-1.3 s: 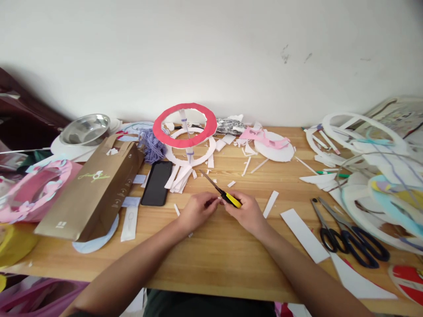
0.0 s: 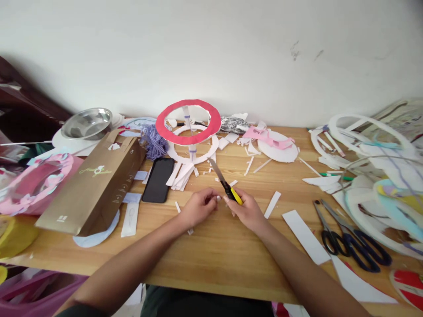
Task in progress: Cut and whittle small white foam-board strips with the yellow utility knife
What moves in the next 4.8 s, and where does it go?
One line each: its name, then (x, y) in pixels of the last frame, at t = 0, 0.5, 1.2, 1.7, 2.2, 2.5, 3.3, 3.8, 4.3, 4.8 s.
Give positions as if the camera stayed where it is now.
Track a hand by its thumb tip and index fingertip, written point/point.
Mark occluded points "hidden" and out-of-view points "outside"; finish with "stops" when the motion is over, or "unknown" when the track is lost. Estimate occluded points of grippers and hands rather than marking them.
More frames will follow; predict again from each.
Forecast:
yellow and black utility knife: (227, 188) (273, 176) (245, 179) (244, 179) (242, 179) (241, 179) (236, 187) (236, 187) (234, 190) (238, 184)
short white foam-board strip: (233, 183) (236, 182) (229, 187) (229, 188) (228, 188) (227, 188) (229, 190) (230, 190) (228, 192) (223, 187)
left hand: (218, 198)/(221, 200) (234, 189)/(235, 186) (227, 187)/(225, 189) (230, 193)/(230, 186) (228, 192)/(227, 189) (229, 193)/(226, 190) (231, 199)/(225, 192) (233, 198)/(226, 192) (234, 203)/(226, 196) (223, 186)/(223, 191)
right hand: (225, 199)/(225, 200) (260, 179)/(257, 185) (235, 188)/(235, 184) (234, 189)/(235, 184) (233, 189)/(234, 185) (233, 190)/(232, 186) (233, 193)/(231, 188) (234, 193)/(231, 186) (231, 195)/(230, 190) (234, 191)/(232, 188)

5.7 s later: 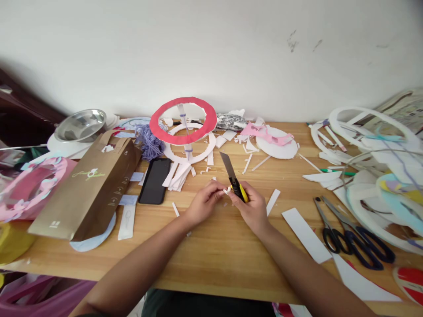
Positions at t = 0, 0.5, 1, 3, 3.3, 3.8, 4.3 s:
yellow and black utility knife: (235, 183) (234, 184) (235, 179) (224, 191) stops
short white foam-board strip: (227, 190) (228, 193) (225, 187) (215, 180) (218, 182) stops
left hand: (224, 192)/(228, 193) (229, 198)/(227, 199) (225, 190)/(225, 193) (216, 182)/(216, 176) (219, 186)/(215, 181) stops
right hand: (229, 192)/(230, 188) (230, 195)/(230, 196) (235, 185)/(233, 183) unknown

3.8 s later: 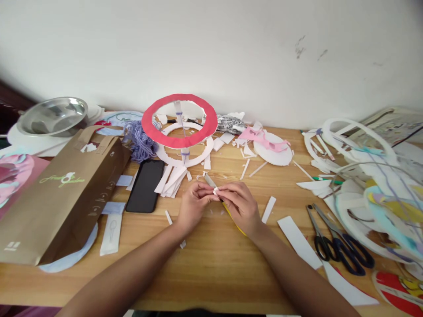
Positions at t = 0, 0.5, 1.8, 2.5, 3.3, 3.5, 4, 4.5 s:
left hand: (220, 196)/(210, 190) (221, 198)/(212, 192) (219, 195)/(219, 189) stops

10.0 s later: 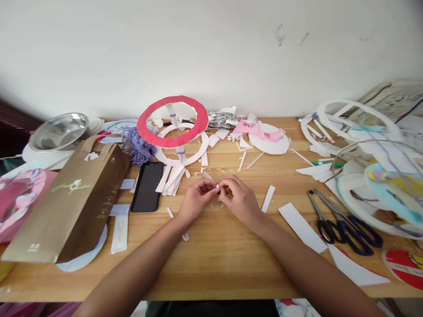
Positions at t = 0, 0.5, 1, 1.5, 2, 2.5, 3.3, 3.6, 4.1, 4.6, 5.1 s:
yellow and black utility knife: (228, 195) (228, 195) (228, 195) (228, 195) (228, 195) (228, 195) (228, 195) (228, 195) (228, 195) (228, 195) (229, 216)
short white foam-board strip: (217, 187) (215, 184) (215, 187) (217, 188) (218, 190) (218, 190) (214, 184) (214, 186) (216, 185) (216, 188) (203, 201)
left hand: (220, 190)/(218, 186) (216, 184)/(216, 182) (215, 186)/(214, 184) (218, 188)/(217, 185) (220, 190)/(219, 187) (220, 192)/(218, 190) (216, 187)/(214, 180) (218, 189)/(213, 185) (216, 188)/(215, 186) (217, 190)/(217, 189) (204, 208)/(202, 208)
right hand: (224, 188)/(221, 189) (224, 186)/(222, 185) (223, 187)/(215, 184) (220, 189)/(219, 189) (223, 186)/(222, 191) (222, 188)/(223, 192) (220, 187)/(217, 184) (219, 187)/(216, 187) (221, 186)/(218, 185) (221, 188)/(219, 190) (225, 213)/(230, 205)

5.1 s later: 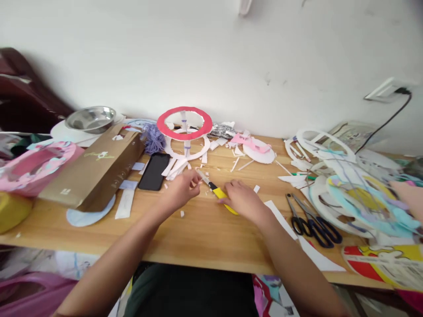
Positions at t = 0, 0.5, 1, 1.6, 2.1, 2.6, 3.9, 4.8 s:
yellow and black utility knife: (219, 192) (226, 232) (211, 235) (212, 235) (214, 232) (213, 231) stops
short white foam-board strip: (200, 180) (203, 226) (191, 231) (191, 226) (192, 226) (190, 226) (190, 222) (182, 221)
left hand: (200, 186)/(199, 185) (210, 233)/(205, 230) (199, 232)/(196, 228) (193, 233)/(189, 231) (196, 229)/(189, 232) (196, 232)/(189, 229) (195, 231)/(184, 216) (180, 224)/(179, 217)
right hand: (216, 196)/(221, 191) (228, 245)/(225, 229) (218, 248)/(220, 228) (217, 246)/(218, 226) (220, 242)/(222, 226) (218, 242)/(218, 225) (218, 242)/(221, 223) (217, 241)/(216, 224)

